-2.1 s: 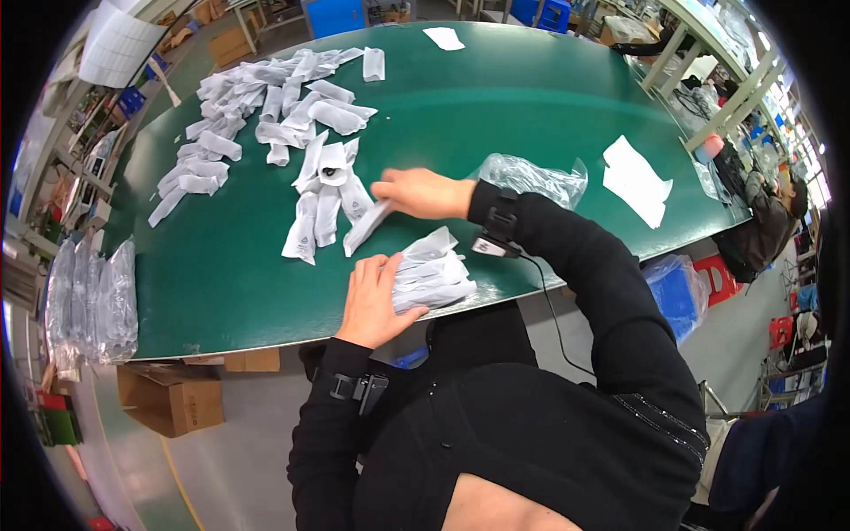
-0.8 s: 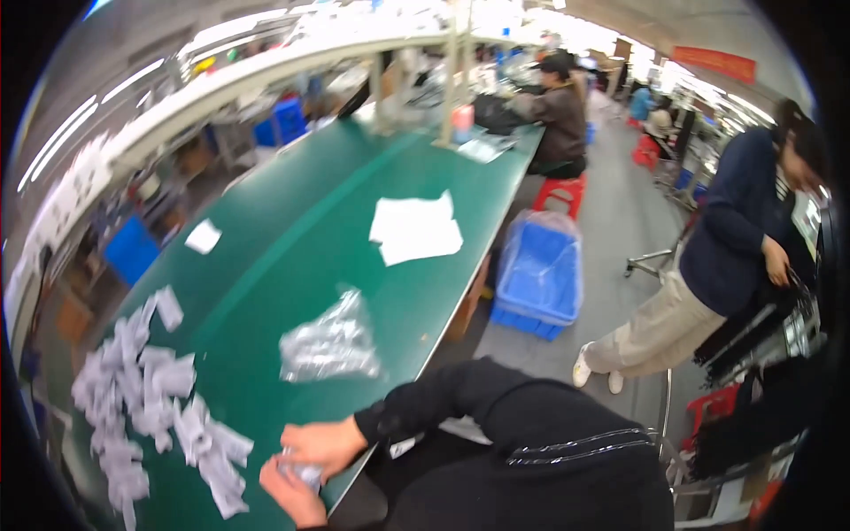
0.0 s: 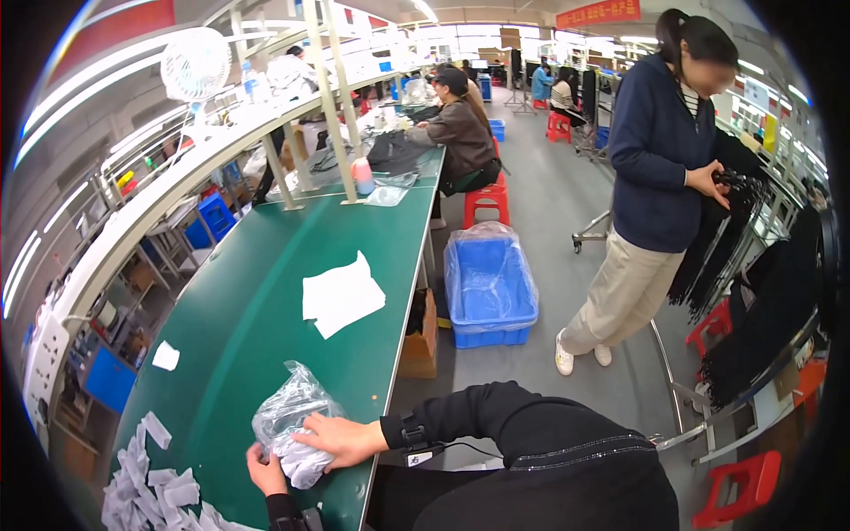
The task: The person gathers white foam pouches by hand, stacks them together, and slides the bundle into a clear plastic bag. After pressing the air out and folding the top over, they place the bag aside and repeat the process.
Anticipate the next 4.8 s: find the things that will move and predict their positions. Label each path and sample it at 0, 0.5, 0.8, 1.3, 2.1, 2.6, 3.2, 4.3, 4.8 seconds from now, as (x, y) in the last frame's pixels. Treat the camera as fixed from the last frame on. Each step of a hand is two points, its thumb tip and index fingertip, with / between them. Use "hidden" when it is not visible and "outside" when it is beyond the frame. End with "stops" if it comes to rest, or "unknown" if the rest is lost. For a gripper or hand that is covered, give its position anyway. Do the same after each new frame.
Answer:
clear plastic bag: (292, 402) (299, 379) (307, 384) (327, 381) (304, 391) (299, 385) stops
bundle of white foam pouches: (304, 458) (301, 403) (309, 376) (316, 359) (285, 370) stops
bundle of white foam pouches: hidden hidden hidden hidden hidden hidden outside (328, 522) hidden
left hand: (269, 456)/(261, 451) (284, 423)/(279, 414) (325, 417)/(329, 402) (375, 421)/(375, 412) (243, 530)/(225, 524) outside outside outside outside
right hand: (332, 472)/(293, 436) (320, 419)/(312, 377) (307, 402)/(308, 382) (316, 374)/(309, 342) (342, 405)/(327, 389) (245, 514)/(240, 513) outside (301, 508)/(287, 508) (314, 527)/(294, 526)

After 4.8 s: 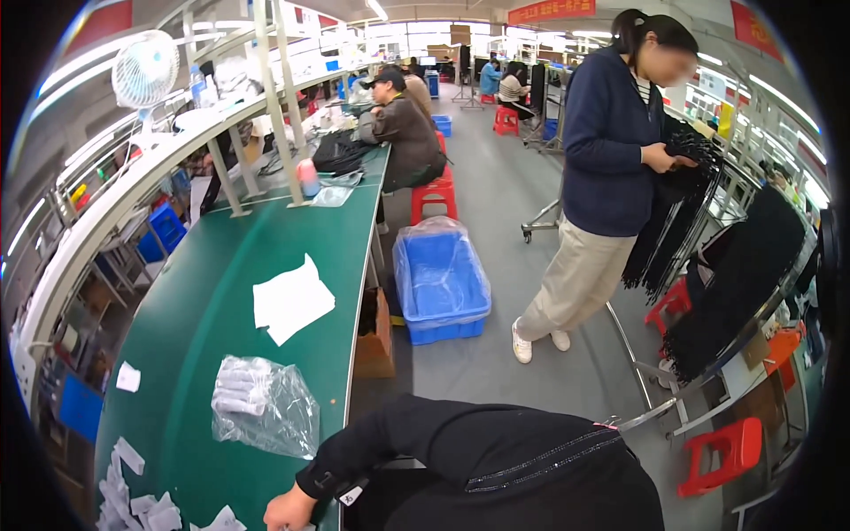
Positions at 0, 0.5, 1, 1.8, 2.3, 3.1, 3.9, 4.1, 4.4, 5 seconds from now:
white foam pouch: (223, 520) (223, 520) (223, 520) outside outside hidden hidden hidden hidden hidden
right hand: outside outside outside outside outside (244, 530)/(240, 528) outside outside outside outside

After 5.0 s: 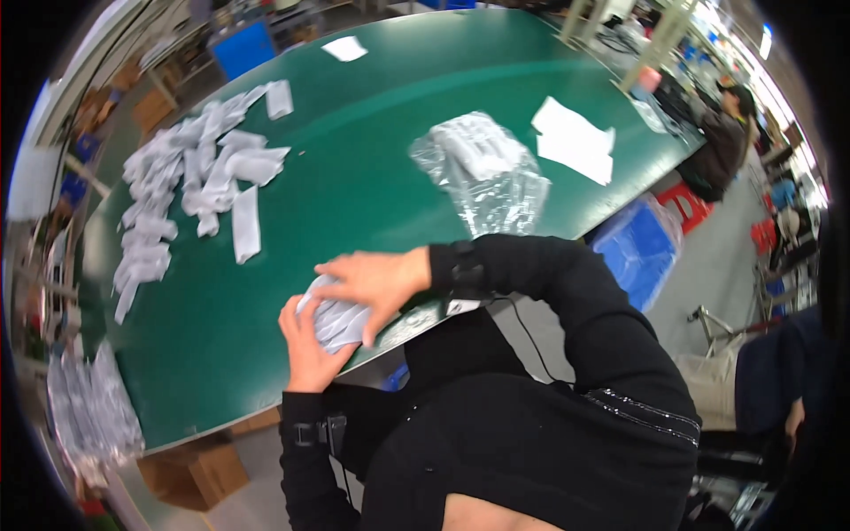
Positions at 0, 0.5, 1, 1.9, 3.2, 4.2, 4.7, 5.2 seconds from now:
clear plastic bag: (483, 170) (483, 170) (483, 170) (477, 166) (460, 182) (453, 166) stops
bundle of white foam pouches: (478, 146) (478, 146) (478, 146) (499, 148) (463, 144) stops
bundle of white foam pouches: (339, 316) (336, 324) (431, 301) (457, 168) (417, 166) stops
bundle of white foam pouches: hidden hidden hidden hidden hidden (272, 319) (323, 313) (338, 318)
left hand: (353, 343)/(321, 299) (336, 350)/(313, 308) (400, 293)/(384, 251) (505, 213)/(504, 208) (331, 239)/(323, 216) (261, 329)/(257, 299) (315, 341)/(300, 322) (328, 345)/(318, 322)
right hand: (365, 328)/(318, 288) (351, 347)/(321, 314) (452, 326)/(446, 272) (466, 190)/(464, 180) (519, 245)/(511, 220) (247, 230)/(231, 222) (308, 278)/(309, 257) (302, 241)/(308, 233)

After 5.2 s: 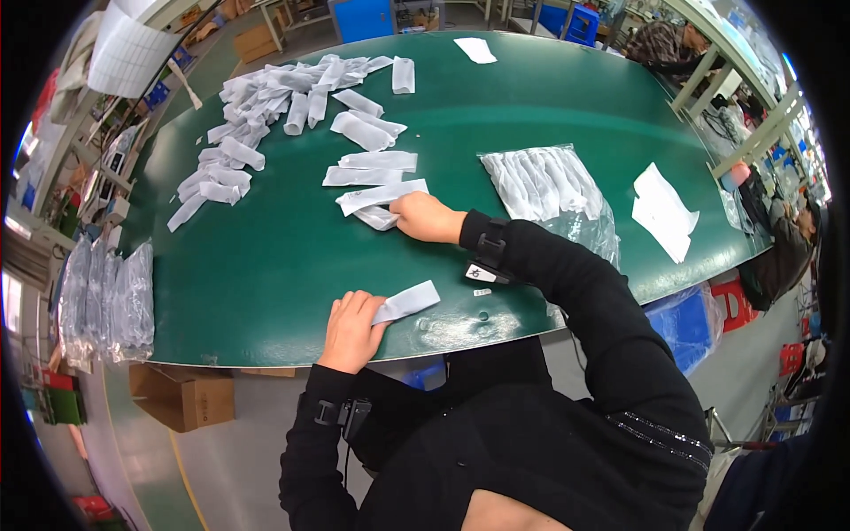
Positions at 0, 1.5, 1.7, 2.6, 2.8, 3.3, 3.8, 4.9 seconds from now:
clear plastic bag: (554, 199) (554, 199) (554, 199) (554, 199) (554, 199) (554, 199) (554, 199) (535, 194)
bundle of white foam pouches: (404, 303) (419, 288) (415, 290) (406, 287) (406, 288) (391, 298) (608, 297) (545, 184)
white foam pouch: (379, 161) (379, 161) (379, 161) (368, 222) (388, 259) hidden hidden hidden
left hand: (384, 325)/(384, 301) (398, 320)/(395, 288) (393, 320)/(390, 286) (392, 314)/(381, 263) (394, 320)/(384, 266) (364, 287)/(362, 273) (527, 298)/(522, 258) (576, 260)/(575, 255)
right hand: (389, 219)/(396, 213) (383, 182)/(382, 177) (389, 187)/(386, 183) (407, 217)/(400, 216) (416, 249)/(407, 243) (397, 324)/(373, 271) (588, 332)/(612, 266) (531, 198)/(565, 167)

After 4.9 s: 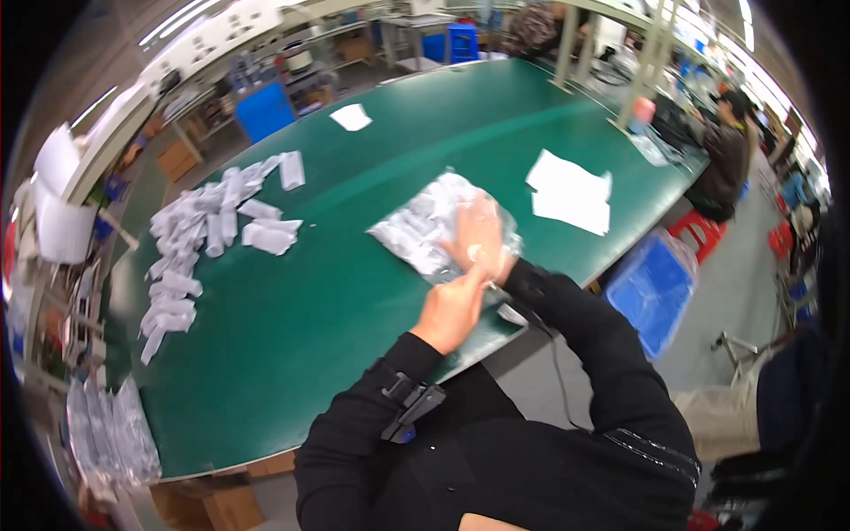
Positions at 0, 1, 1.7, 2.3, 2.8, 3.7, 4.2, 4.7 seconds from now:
clear plastic bag: (445, 232) (465, 217) stops
white foam pouch: hidden hidden hidden (333, 312) (356, 314) (358, 301) (381, 320) (347, 337)
white foam pouch: hidden hidden (243, 308) (331, 365) (306, 359) stops
white foam pouch: hidden hidden (241, 330) (307, 381) (286, 367) stops
left hand: (491, 285)/(487, 281) (185, 296)/(168, 290) (225, 288)/(213, 277) (310, 335)/(301, 310) (360, 372)/(355, 356) (355, 334)/(351, 326) (374, 333)/(340, 314) (375, 347)/(352, 326)
right hand: (447, 236)/(469, 194) (342, 309)/(318, 288) (337, 313)/(315, 290) (303, 294)/(301, 291) (359, 285)/(364, 283) (380, 331)/(367, 321) (356, 296)/(358, 287) (323, 306)/(320, 305)

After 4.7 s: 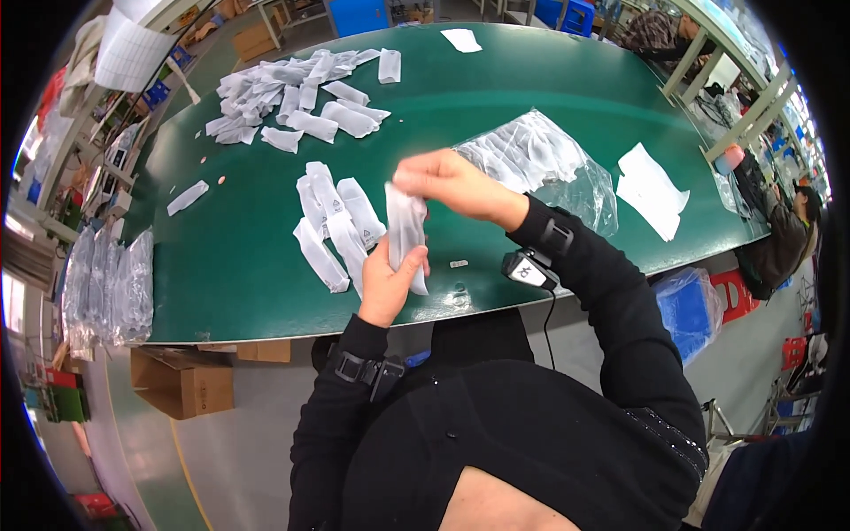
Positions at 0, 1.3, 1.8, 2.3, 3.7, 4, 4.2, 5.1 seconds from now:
bundle of white foam pouches: hidden (434, 274) (407, 278) (418, 283) (414, 273) (413, 277) (408, 262) (387, 267)
white foam pouch: (406, 236) (438, 280) (414, 283) (425, 289) hidden hidden hidden hidden
white foam pouch: (361, 212) (433, 258) hidden hidden hidden hidden hidden hidden
white foam pouch: (348, 250) (348, 250) (379, 266) hidden hidden hidden hidden hidden
white foam pouch: (325, 190) (325, 190) (325, 190) (325, 190) (387, 238) hidden hidden hidden
left hand: (427, 257)/(407, 231) (416, 307)/(412, 271) (392, 306)/(380, 283) (402, 314)/(394, 282) (397, 302)/(383, 246) (399, 304)/(385, 251) (399, 303)/(382, 250) (385, 282)/(373, 238)
right hand: (396, 196)/(391, 195) (395, 232)/(392, 229) (414, 247)/(408, 245) (331, 242)/(320, 246) (419, 237)/(411, 225) (409, 268)/(392, 234) (427, 285)/(413, 247) (398, 295)/(375, 239)

